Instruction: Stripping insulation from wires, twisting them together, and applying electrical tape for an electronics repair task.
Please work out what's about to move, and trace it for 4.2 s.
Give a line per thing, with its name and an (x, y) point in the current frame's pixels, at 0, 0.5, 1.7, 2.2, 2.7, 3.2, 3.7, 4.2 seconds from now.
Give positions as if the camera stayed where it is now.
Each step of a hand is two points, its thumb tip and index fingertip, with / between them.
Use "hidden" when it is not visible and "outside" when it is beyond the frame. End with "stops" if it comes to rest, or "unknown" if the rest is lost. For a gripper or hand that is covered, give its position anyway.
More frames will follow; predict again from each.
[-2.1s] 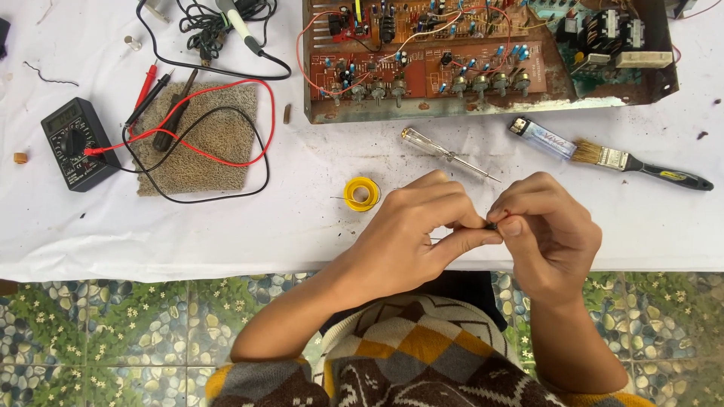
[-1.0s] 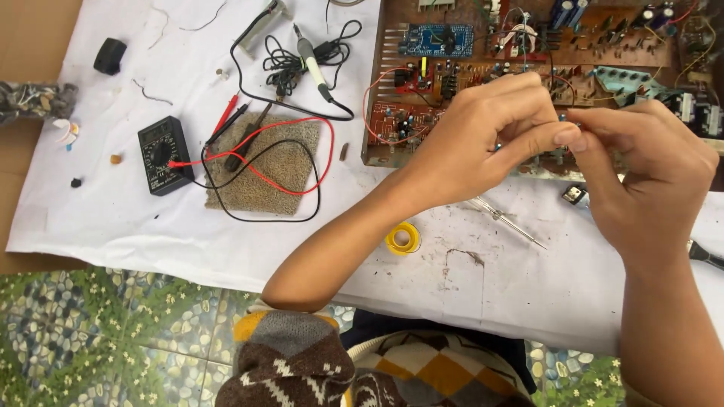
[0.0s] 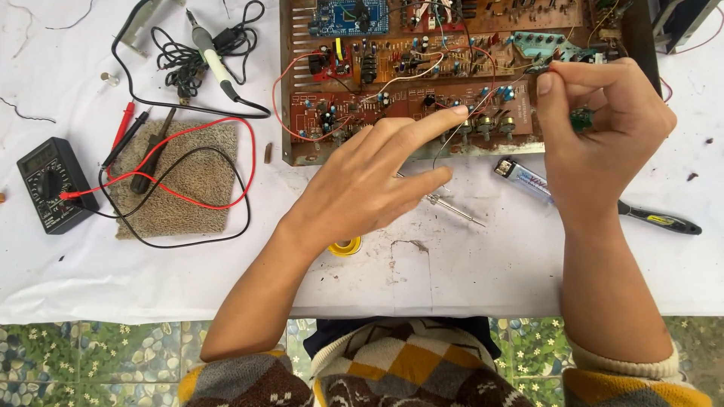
thin stripped wire with red tip and black sleeve: (489, 97) (437, 103) (437, 89) (436, 94) (435, 102) (419, 97) (411, 102) (423, 112)
left hand: (425, 178)/(438, 175) (417, 147)/(421, 140) (357, 105)/(363, 100) (368, 113)/(370, 108) (359, 109)/(360, 105) (369, 117)/(367, 115) (357, 105)/(353, 102) (367, 122)/(366, 120)
right hand: (546, 73)/(555, 77) (474, 126)/(481, 116) (517, 95)/(518, 92) (509, 101)/(514, 95) (500, 111)/(498, 85) (459, 143)/(455, 132) (464, 132)/(465, 131) (476, 119)/(475, 115)

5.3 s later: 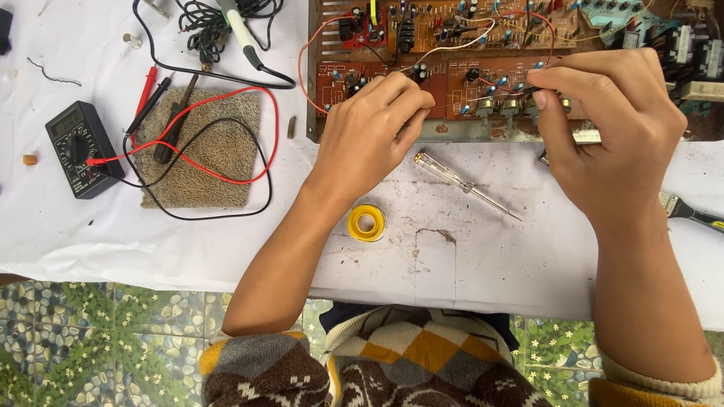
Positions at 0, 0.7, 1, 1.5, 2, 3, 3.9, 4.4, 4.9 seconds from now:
thin stripped wire with red tip and black sleeve: (486, 98) (533, 78) (551, 88) (525, 66) (480, 69) (500, 61) (468, 58) (587, 70) (601, 93)
left hand: (418, 109)/(423, 106) (429, 116)/(452, 105) (458, 138)/(462, 132) (430, 94)/(424, 97) (390, 75)/(393, 70) (396, 80)/(401, 75) (378, 53)/(386, 44) (440, 114)/(456, 104) (446, 133)/(471, 129)
right hand: (543, 88)/(535, 82) (599, 53)/(618, 46) (633, 45)/(649, 43) (617, 38)/(637, 28) (561, 72)/(565, 70) (593, 40)/(593, 42) (550, 71)/(554, 63) (708, 18)/(717, 32) outside

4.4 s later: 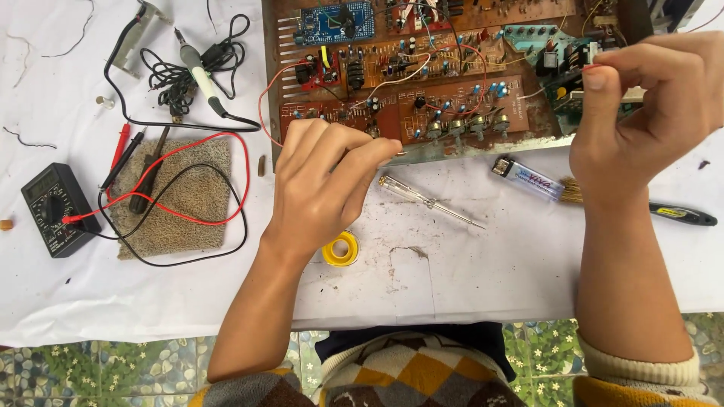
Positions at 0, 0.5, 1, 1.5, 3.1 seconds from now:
thin stripped wire with red tip and black sleeve: (503, 105) (521, 122) (522, 121) (520, 121) (404, 42)
left hand: (386, 154)/(395, 147) (395, 170)/(413, 165) (393, 170)/(417, 160) (392, 171)/(414, 159) unknown
right hand: (594, 53)/(605, 63) (630, 71)/(637, 79) (637, 71)/(645, 70) (632, 75)/(641, 76) (437, 81)/(441, 81)

